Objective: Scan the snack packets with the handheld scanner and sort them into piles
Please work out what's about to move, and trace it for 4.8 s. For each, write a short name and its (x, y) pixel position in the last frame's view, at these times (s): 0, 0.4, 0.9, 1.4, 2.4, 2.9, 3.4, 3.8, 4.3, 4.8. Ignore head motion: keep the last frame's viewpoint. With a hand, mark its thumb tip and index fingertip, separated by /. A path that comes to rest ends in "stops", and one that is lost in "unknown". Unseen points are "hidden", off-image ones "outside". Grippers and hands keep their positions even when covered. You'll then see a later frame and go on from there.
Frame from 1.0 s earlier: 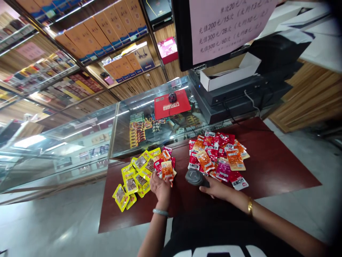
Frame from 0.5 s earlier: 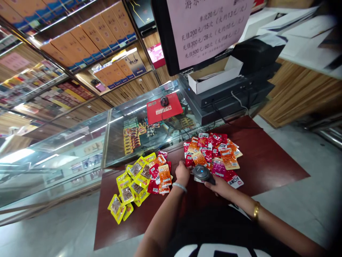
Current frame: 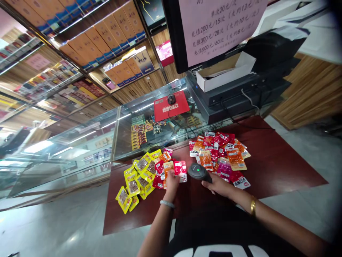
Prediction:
handheld barcode scanner: (198, 173) (213, 172) (209, 169) (201, 173) (193, 166) (208, 164) (210, 166) (196, 175) (208, 172) (211, 166)
red snack packet: (180, 171) (159, 174) (159, 174) (159, 174) (159, 174) hidden hidden hidden hidden hidden
orange snack packet: (205, 158) (205, 158) (198, 161) (169, 168) (169, 170) (169, 170) (169, 170) hidden hidden hidden
red snack packet: hidden hidden hidden hidden (180, 167) (160, 168) stops
orange snack packet: (199, 146) (199, 146) (199, 146) (199, 146) (199, 146) (199, 146) (188, 155) (180, 162) (157, 153) (157, 153)
left hand: (179, 174)/(174, 173) (196, 165)/(191, 164) (198, 169)/(196, 169) (171, 168)/(162, 163) (180, 171)/(175, 171) (190, 154)/(186, 151) unknown
right hand: (200, 182)/(200, 179) (214, 180)/(213, 178) (209, 177)/(209, 175) (202, 181)/(201, 177) (193, 174)/(195, 172) (208, 172)/(208, 170) (210, 174)/(210, 172) (198, 184)/(197, 179) (209, 180)/(209, 177) (212, 174)/(211, 172)

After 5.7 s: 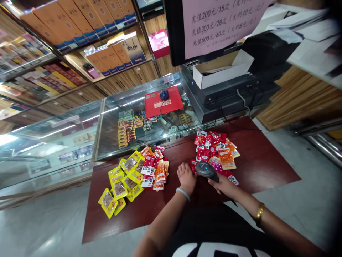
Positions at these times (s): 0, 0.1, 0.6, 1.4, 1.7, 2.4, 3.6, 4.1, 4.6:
handheld barcode scanner: (206, 171) (207, 171) (195, 173) (215, 161) (215, 160) (205, 166) (189, 176) (188, 176) (204, 172)
red snack packet: (194, 168) (193, 168) (177, 169) (150, 170) (150, 170) (150, 170) (150, 170) (150, 170) hidden
red snack packet: (201, 138) (201, 138) (201, 138) (203, 135) (200, 142) (180, 154) (174, 165) (174, 164) (152, 163)
left hand: (197, 173)/(189, 166) (194, 172)/(187, 167) (177, 174)/(169, 170) (205, 142)/(195, 140) (196, 146)/(194, 145) (180, 160)/(179, 158) (178, 172)/(177, 174) (177, 171)/(177, 171) unknown
right hand: (207, 180)/(207, 177) (207, 181)/(207, 177) (197, 183)/(196, 179) (214, 168)/(213, 164) (214, 168)/(213, 165) (205, 175)/(206, 174) (190, 188)/(190, 181) (190, 188)/(190, 182) (205, 182)/(205, 177)

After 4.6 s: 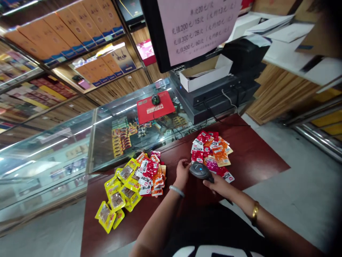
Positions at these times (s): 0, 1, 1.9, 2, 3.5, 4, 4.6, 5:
handheld barcode scanner: (200, 171) (199, 173) (210, 171) (209, 171) (211, 157) (198, 158) (190, 180) (214, 173)
red snack packet: (197, 157) (181, 158) (139, 157) stops
red snack packet: hidden (198, 162) (195, 163) (195, 163) (172, 157) stops
red snack packet: hidden hidden (201, 138) (201, 138) (195, 137) (183, 156) (156, 169) (150, 172)
right hand: (202, 181)/(202, 177) (200, 183)/(199, 176) (209, 180)/(210, 177) (209, 179)/(209, 176) (210, 164)/(210, 163) (198, 168)/(198, 165) (190, 193)/(194, 187) (215, 183)/(212, 174)

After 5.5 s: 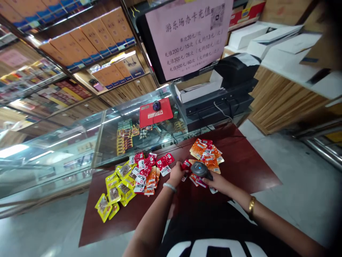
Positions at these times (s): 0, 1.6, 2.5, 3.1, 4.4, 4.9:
handheld barcode scanner: (201, 170) (188, 178) (192, 175) (205, 184) (208, 178) (223, 179)
red snack packet: (186, 167) (167, 179) (167, 179) (167, 179) hidden hidden
orange snack packet: hidden hidden (181, 174) (162, 178) stops
left hand: (186, 172)/(181, 167) (161, 168)/(158, 164) (183, 182)/(178, 179) (194, 180)/(191, 173) (198, 170)/(196, 168) (207, 161)/(201, 158)
right hand: (202, 179)/(201, 175) (189, 188)/(190, 183) (192, 185)/(193, 181) (205, 193)/(206, 188) (207, 187)/(208, 183) (221, 186)/(221, 185)

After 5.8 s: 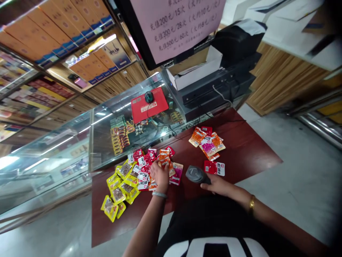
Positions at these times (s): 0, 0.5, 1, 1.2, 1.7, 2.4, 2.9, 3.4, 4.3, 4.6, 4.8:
handheld barcode scanner: (197, 175) (223, 173) (202, 176) (195, 176) (207, 163) (204, 161) (201, 162) (209, 157) (208, 158) (218, 151) (220, 147)
red snack packet: (215, 168) (216, 165) (188, 162) (181, 162) hidden hidden (180, 163) hidden hidden hidden hidden
orange snack packet: (197, 137) (197, 137) (197, 137) (197, 137) (197, 137) (190, 148) (175, 149) (170, 153) hidden hidden hidden
orange snack packet: hidden hidden hidden hidden hidden (197, 137) (197, 137) (191, 140) (166, 156) stops
left hand: (169, 163)/(162, 161) (209, 168)/(210, 162) (184, 162)/(187, 164) (175, 166)/(178, 166) (195, 142)/(191, 138) (187, 149)/(187, 149) (180, 147)/(176, 145) (193, 142)/(191, 141) (195, 142)/(191, 139) (209, 133)/(199, 132) (204, 138)/(199, 135)
right hand: (200, 186)/(198, 178) (224, 181)/(223, 177) (204, 186)/(202, 179) (198, 187)/(196, 181) (208, 172)/(207, 168) (205, 169)/(205, 166) (202, 172)/(200, 167) (210, 165)/(210, 162) (210, 166)/(208, 163) (218, 158)/(217, 157) (219, 154)/(218, 152)

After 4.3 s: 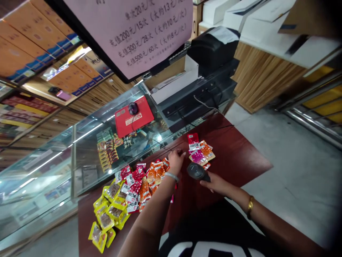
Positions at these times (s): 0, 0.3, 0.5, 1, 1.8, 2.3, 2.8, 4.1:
handheld barcode scanner: (197, 172) (207, 164) (208, 159) (190, 171) (212, 177) (192, 181) (201, 180) (185, 183)
red snack packet: (193, 141) (194, 138) (194, 144) (176, 170) (164, 173) hidden hidden hidden
magenta snack packet: (198, 157) (198, 157) (198, 157) (198, 157) (194, 159) (176, 175) (142, 182) (142, 182)
left hand: (184, 153)/(180, 151) (197, 143)/(187, 142) (193, 148)/(188, 145) (175, 173)/(170, 171) (193, 159)/(184, 153) (170, 174)/(163, 169) (170, 164)/(162, 158) unknown
right hand: (198, 183)/(198, 177) (207, 173)/(207, 169) (208, 168)/(208, 164) (192, 183)/(192, 176) (212, 187)/(211, 181) (193, 194)/(193, 186) (201, 193)/(201, 187) (186, 197)/(187, 188)

